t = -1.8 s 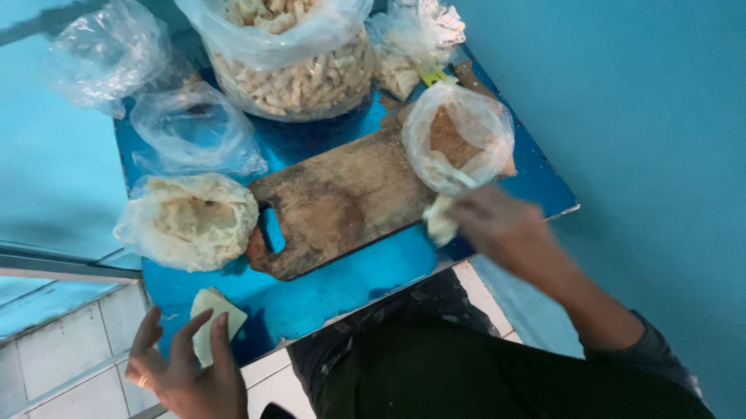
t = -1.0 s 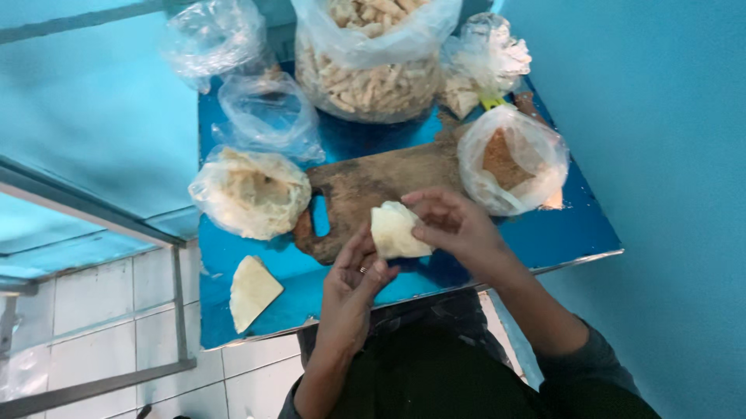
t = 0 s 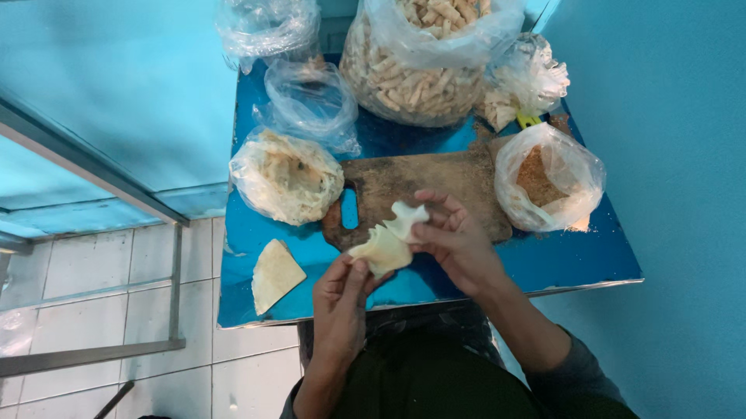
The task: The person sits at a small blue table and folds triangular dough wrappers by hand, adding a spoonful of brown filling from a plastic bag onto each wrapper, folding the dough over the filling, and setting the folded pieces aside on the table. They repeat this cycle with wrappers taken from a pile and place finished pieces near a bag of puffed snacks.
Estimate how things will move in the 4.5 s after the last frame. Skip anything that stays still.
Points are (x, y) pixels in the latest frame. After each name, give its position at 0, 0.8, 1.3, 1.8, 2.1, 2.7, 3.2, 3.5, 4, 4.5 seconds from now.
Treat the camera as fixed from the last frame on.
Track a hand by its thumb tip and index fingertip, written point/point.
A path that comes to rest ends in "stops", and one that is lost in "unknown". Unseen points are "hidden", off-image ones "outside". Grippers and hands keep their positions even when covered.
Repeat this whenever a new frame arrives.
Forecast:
small stack of triangular dough wrappers: (380, 251) (360, 254) (380, 248) (384, 256) (386, 255) (392, 252) (394, 258) (371, 268) (329, 268) (322, 268)
thin triangular dough wrapper: (407, 221) (399, 208) (413, 205) stops
thin triangular dough wrapper: hidden hidden hidden hidden hidden hidden hidden (457, 234) (404, 215) (404, 216)
left hand: (354, 260)/(367, 246) (323, 265)/(349, 251) (350, 262)/(378, 247) (366, 270)/(386, 263) (394, 278)/(388, 260) (387, 276)/(390, 270) (391, 277)/(395, 265) (356, 274)/(361, 267) (333, 277)/(310, 250) (401, 264)/(400, 228)
right hand: (423, 224)/(420, 196) (427, 228)/(422, 204) (406, 264)/(408, 245) (406, 265)/(406, 243) (415, 267)/(416, 237) (404, 283)/(418, 250) (411, 275)/(424, 245) (470, 239)/(475, 212) (416, 241)/(412, 218) (418, 246)/(420, 216)

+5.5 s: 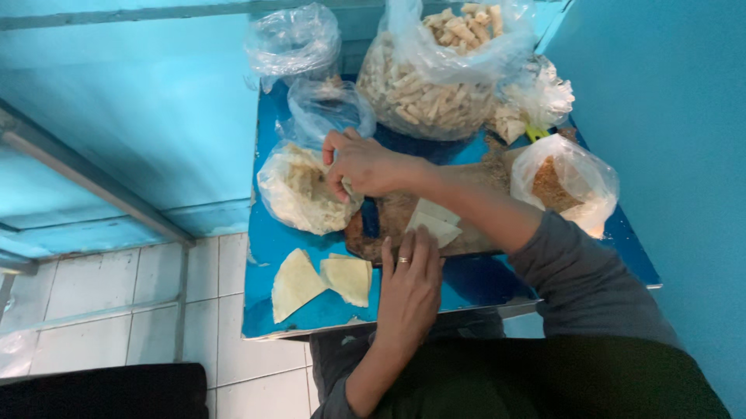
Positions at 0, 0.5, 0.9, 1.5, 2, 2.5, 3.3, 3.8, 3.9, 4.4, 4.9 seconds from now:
small white plastic spoon: hidden hidden hidden (523, 209) (522, 198) (526, 203) (520, 198) (555, 200) (539, 210) (436, 239) (438, 234)
left hand: (437, 263)/(427, 234) (433, 271)/(425, 240) (421, 275)/(422, 238) (409, 266)/(404, 234) (387, 256)/(376, 245) (390, 255)/(386, 250) (385, 251)/(377, 239) (389, 250)/(380, 237) (391, 250)/(381, 237) (400, 249)/(390, 233) (403, 250)/(394, 240)
right hand: (356, 192)/(352, 199) (455, 219)/(424, 209) (456, 213)/(420, 195) (540, 220)/(542, 196) (548, 201)/(549, 193) (555, 211)/(555, 202) (538, 210)/(541, 203) (595, 211)/(594, 207) (577, 217)/(576, 211) (473, 247)/(469, 239) (476, 245)/(471, 237)

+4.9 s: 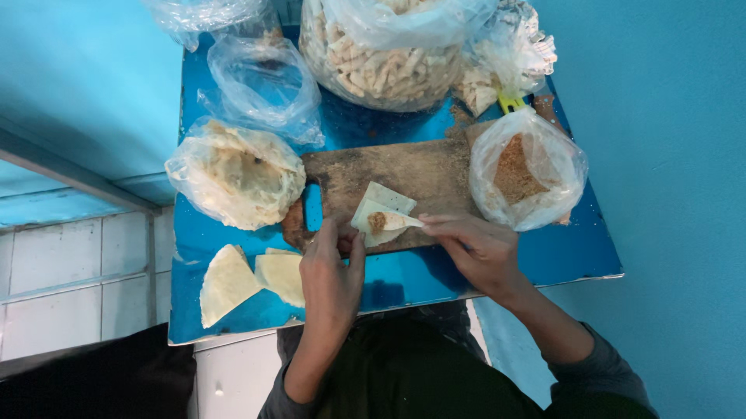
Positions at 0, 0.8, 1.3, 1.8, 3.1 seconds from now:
small white plastic spoon: (395, 221) (402, 222) (411, 219) (511, 185) (527, 183)
left hand: (359, 238)/(348, 227) (360, 236)/(350, 219) (360, 236)/(350, 221) (359, 236)/(349, 220) (375, 239)/(371, 229)
right hand: (436, 232)/(430, 224) (444, 233)/(438, 225) (452, 234)/(446, 227) (552, 202)/(552, 198) (398, 238)/(395, 225)

